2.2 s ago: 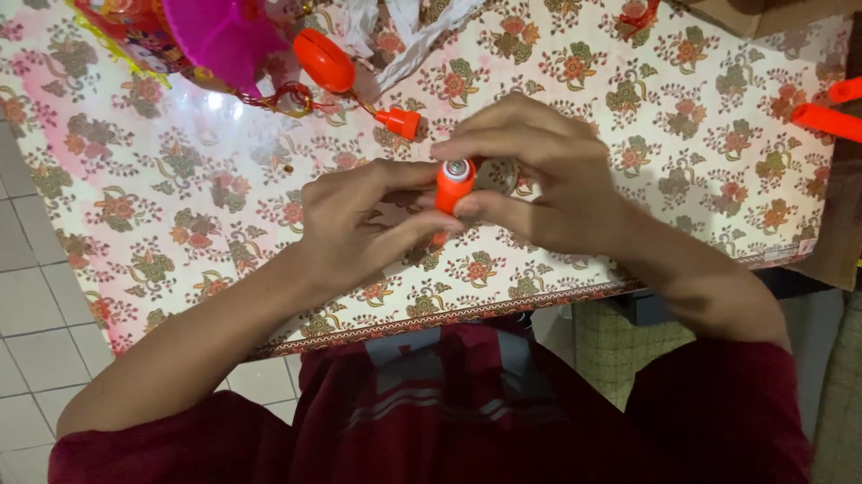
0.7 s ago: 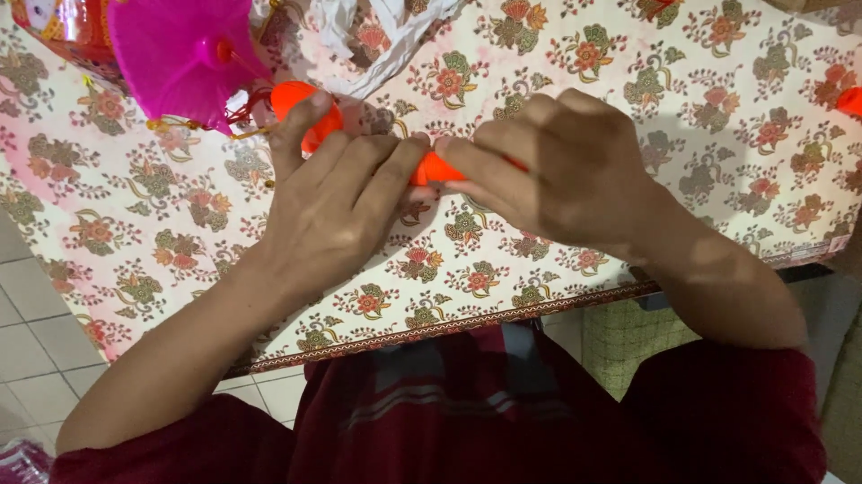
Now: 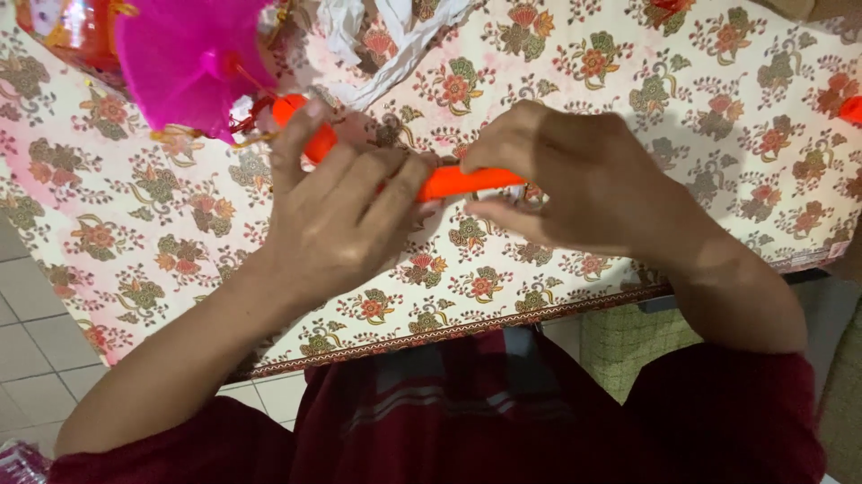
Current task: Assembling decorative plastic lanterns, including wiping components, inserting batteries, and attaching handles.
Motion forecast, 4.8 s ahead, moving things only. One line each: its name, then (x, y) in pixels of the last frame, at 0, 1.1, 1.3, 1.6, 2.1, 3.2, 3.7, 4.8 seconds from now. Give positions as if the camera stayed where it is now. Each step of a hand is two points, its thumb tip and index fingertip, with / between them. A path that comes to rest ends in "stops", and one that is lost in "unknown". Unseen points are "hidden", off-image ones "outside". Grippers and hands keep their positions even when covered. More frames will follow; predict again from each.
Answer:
orange tube handle: (485, 177) (491, 171) (498, 186) (498, 180) (507, 201) (517, 220) (561, 107) (560, 113)
red lantern with pink canopy: (132, 47) (132, 47) (132, 47) (132, 47) (132, 47) (132, 47) (132, 47) (367, 115)
orange handle cap with stem and ball: (353, 156) (355, 150) (360, 153) (356, 159) (369, 171) (388, 195) (416, 51) (470, 4)
left hand: (456, 188)/(425, 166) (441, 166)/(418, 153) (452, 179)/(427, 152) (437, 168)/(426, 161) (431, 168)/(432, 176) (440, 193)/(455, 195) (186, 132)/outside (324, 135)/(344, 53)
right hand: (473, 214)/(472, 165) (481, 179)/(469, 147) (476, 194)/(476, 184) (470, 191)/(465, 168) (472, 203)/(468, 191) (476, 233)/(466, 219) (544, 104)/(537, 76) (573, 120)/(508, 105)

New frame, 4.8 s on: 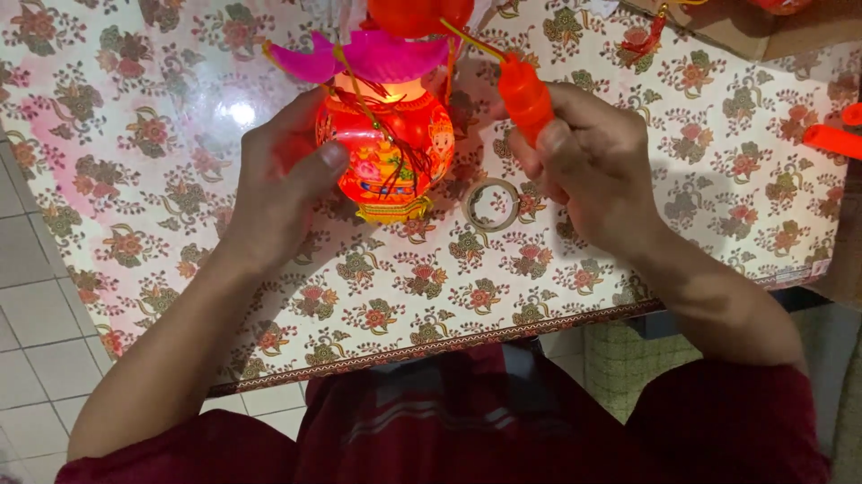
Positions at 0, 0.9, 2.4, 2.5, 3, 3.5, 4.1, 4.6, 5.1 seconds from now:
orange tube handle: (541, 128) (528, 137) (502, 226) (503, 228) (503, 230) (503, 220) (508, 217) stops
red lantern with pink canopy: (382, 128) (252, 73) (192, 105) stops
orange handle cap with stem and ball: (465, 38) (419, 65) (382, 197) (386, 200) (384, 205) (373, 202) (379, 194) stops
left hand: (347, 143)/(364, 82) (289, 116)/(204, 17) (424, 190)/(414, 207) (436, 200)/(417, 215) (449, 234)/(418, 221) (435, 203)/(429, 194) (424, 180)/(437, 186) (441, 199)/(434, 177) (428, 188)/(431, 185)
right hand: (550, 130)/(500, 124) (514, 144)/(490, 106) (495, 207)/(489, 219) (504, 205)/(528, 233) (477, 216)/(489, 225) (464, 227)/(456, 199) (467, 225)/(453, 185) (461, 228)/(444, 184) (460, 222)/(447, 185)

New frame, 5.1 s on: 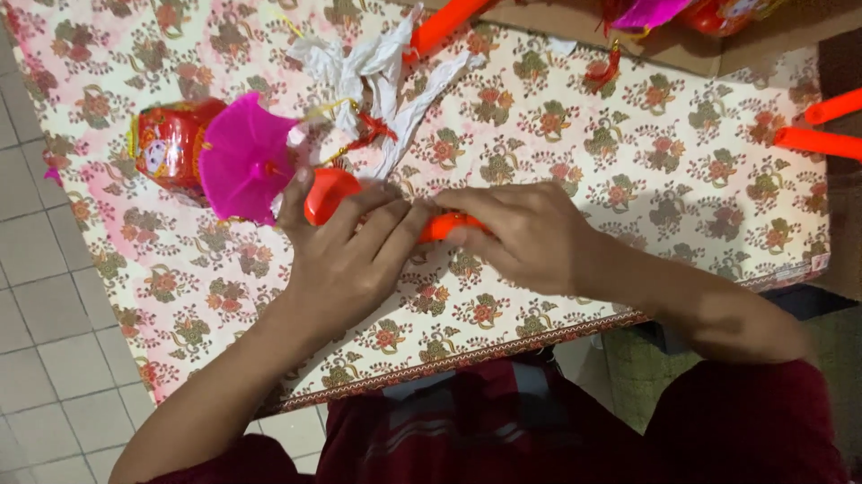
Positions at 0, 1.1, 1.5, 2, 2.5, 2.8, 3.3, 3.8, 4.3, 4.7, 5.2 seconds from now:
orange tube handle: (488, 226) (484, 227) (504, 193) (544, 194) (547, 173) (576, 162) (573, 174) (544, 182) (529, 180) (542, 177) (507, 219)
orange handle cap with stem and ball: (372, 212) (373, 213) (364, 212) (367, 215) (373, 214) (375, 216) (380, 217) (382, 218) (381, 220) (382, 221) (386, 237)
blue and white battery: hidden hidden (450, 192) (464, 204) (477, 216) stops
left hand: (417, 208)/(420, 206) (423, 218)/(422, 210) (434, 232)/(407, 202) (428, 220)/(413, 207) (430, 216)/(418, 209) (439, 219)/(422, 213) (449, 233)/(426, 213) (449, 234)/(426, 216) (446, 236)/(427, 218) (450, 239)/(424, 217) (445, 253)/(429, 224)
right hand: (449, 236)/(436, 206) (443, 238)/(436, 212) (473, 209)/(458, 181) (502, 222)/(513, 201) (515, 222)/(497, 198) (535, 216)/(515, 188) (533, 238)/(527, 214) (514, 221)/(504, 219) (546, 222)/(491, 223) (488, 200)/(501, 171) (466, 226)/(464, 213)

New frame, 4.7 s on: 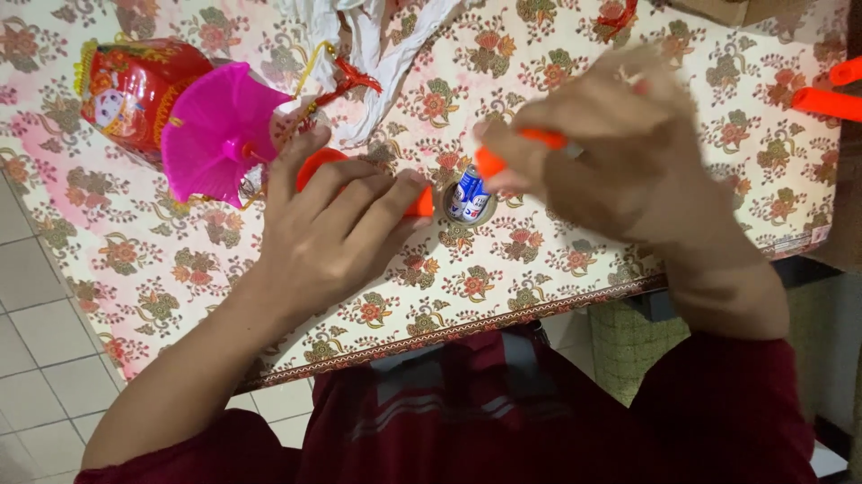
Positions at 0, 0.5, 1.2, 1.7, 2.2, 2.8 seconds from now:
orange tube handle: (545, 138) (505, 186) (505, 197) (496, 195) (470, 176) (487, 198)
orange handle cap with stem and ball: (364, 188) (369, 206) (362, 205) (347, 198) (312, 182) (341, 183)
left hand: (441, 208)/(412, 183) (436, 225)/(417, 192) (431, 210)/(418, 195) (417, 195)/(411, 185) (402, 190)/(381, 155) (403, 178)/(404, 174)
right hand: (484, 164)/(500, 130) (459, 194)/(457, 180) (471, 192)/(439, 192) (457, 237)/(456, 178) (458, 197)/(454, 158) (466, 187)/(450, 171)

